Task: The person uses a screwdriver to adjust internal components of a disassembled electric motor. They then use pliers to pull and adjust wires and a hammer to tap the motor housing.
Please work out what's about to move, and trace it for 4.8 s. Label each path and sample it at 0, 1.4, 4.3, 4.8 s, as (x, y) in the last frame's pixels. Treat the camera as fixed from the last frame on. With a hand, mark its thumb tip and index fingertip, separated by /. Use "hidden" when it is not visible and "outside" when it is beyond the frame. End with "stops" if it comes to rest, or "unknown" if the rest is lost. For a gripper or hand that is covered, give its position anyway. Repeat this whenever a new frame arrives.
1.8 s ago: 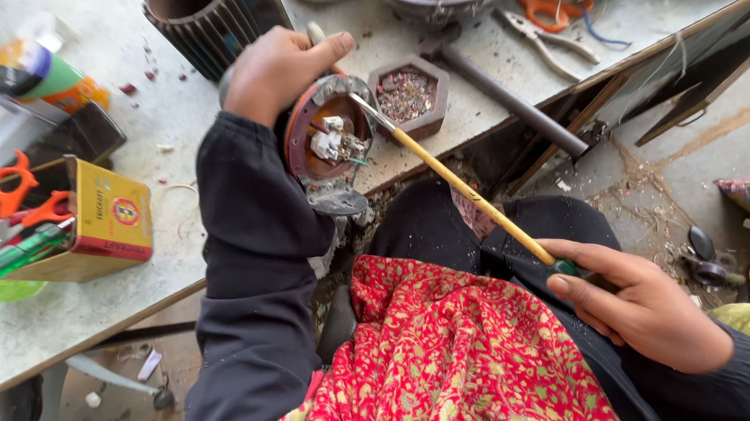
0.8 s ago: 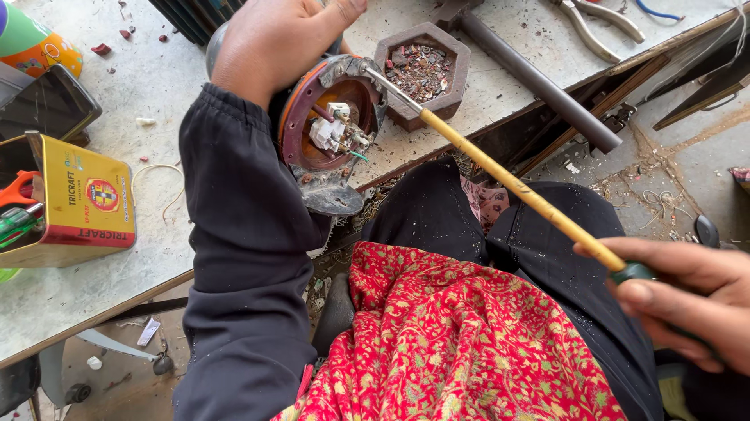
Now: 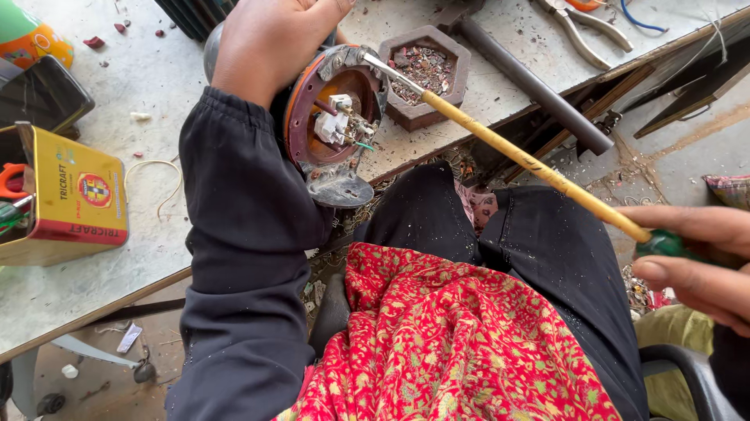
long yellow screwdriver with green handle: (560, 182) (554, 192) (577, 164) (565, 153)
left hand: outside/(335, 25) (364, 23)/(313, 44) (337, 3)/(322, 24) outside/(315, 28)
right hand: (636, 271)/(625, 226) (645, 264)/(597, 237) (651, 266)/(633, 200) (652, 249)/(641, 184)

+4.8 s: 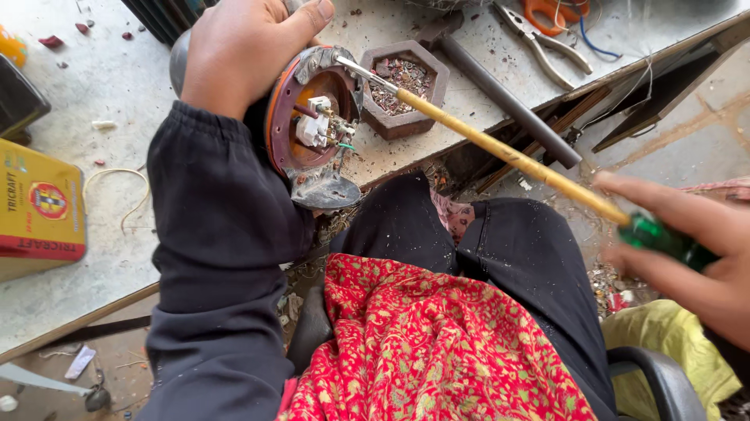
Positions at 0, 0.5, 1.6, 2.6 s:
long yellow screwdriver with green handle: (539, 172) (535, 161) (511, 189) (525, 179)
left hand: (321, 9)/(297, 43) (326, 9)/(290, 56) (323, 13)/(289, 62) (322, 6)/(301, 44)
right hand: (620, 263)/(608, 202) (600, 244)/(602, 183) (579, 262)/(567, 217) (604, 256)/(587, 203)

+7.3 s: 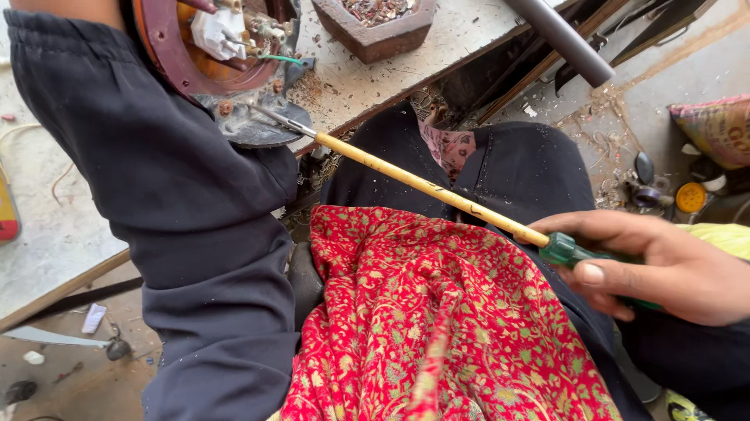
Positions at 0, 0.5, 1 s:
long yellow screwdriver with green handle: (457, 201) (454, 180) (539, 157)
right hand: (570, 272)/(529, 227) (547, 274)/(537, 232) (580, 275)/(589, 230)

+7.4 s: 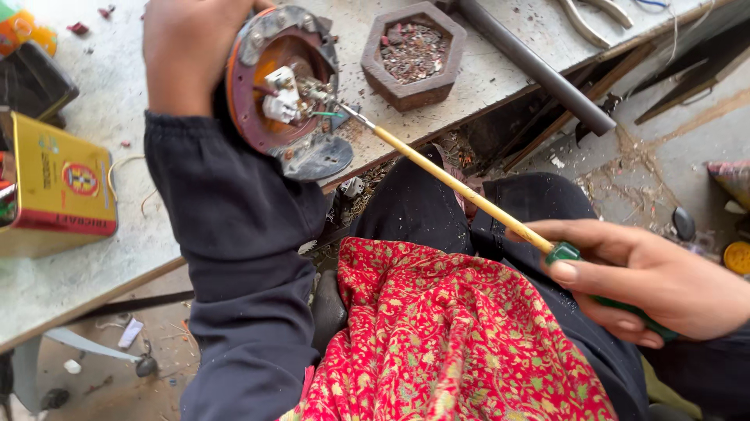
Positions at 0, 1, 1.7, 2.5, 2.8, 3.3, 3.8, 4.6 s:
dark cylindrical electric motor with red rim: (270, 84) (274, 80) (281, 80) (277, 100) (277, 86) (264, 26) (255, 42) (283, 39)
long yellow screwdriver with green handle: (486, 208) (464, 190) (587, 118) (396, 121) (471, 103) (496, 99) (532, 69) outside
left hand: (249, 3)/(254, 5) outside/(269, 4) outside/(270, 2) outside/(255, 5) outside/(255, 10) outside outside outside/(242, 1)
right hand: (564, 272)/(535, 228) (552, 252)/(524, 207) (614, 240)/(628, 184) (455, 213)/(459, 172) (516, 215)/(521, 176) (530, 214)/(535, 173) (545, 188)/(556, 145) (507, 18)/outside

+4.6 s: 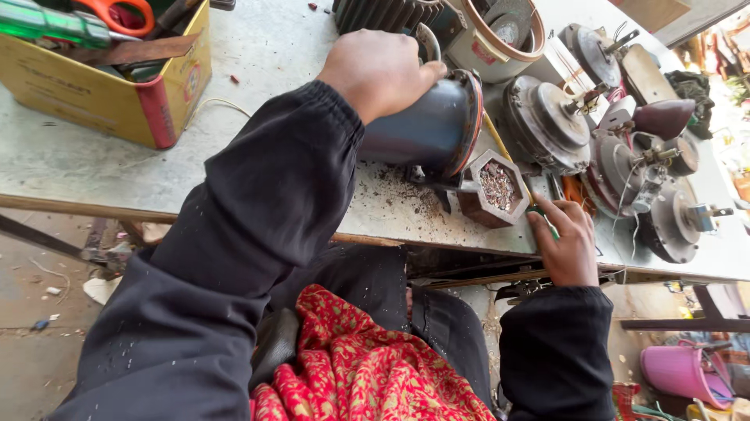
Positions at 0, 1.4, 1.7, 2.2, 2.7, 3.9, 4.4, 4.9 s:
dark cylindrical electric motor with red rim: (410, 123) (413, 134) (420, 139) (429, 146) (403, 156) (412, 182) (422, 210) (422, 210)
metal long-nose pliers: (553, 189) (663, 281) (579, 278) (488, 244) (441, 275) (434, 296) (431, 314) (408, 319)
left hand: (441, 68)/(400, 77) (464, 125)/(424, 76) (476, 94)/(418, 90) (497, 124)/(464, 104) (466, 172)/(458, 150) (465, 258)/(460, 253) (422, 378)/(406, 318) (423, 407)/(399, 304)
right hand: (536, 218)/(542, 198) (655, 307)/(647, 305) (583, 306)/(563, 296) (496, 320)/(473, 259) (426, 349)/(422, 278) (423, 338)/(422, 314) (440, 358)/(434, 339) (424, 338)/(408, 329)

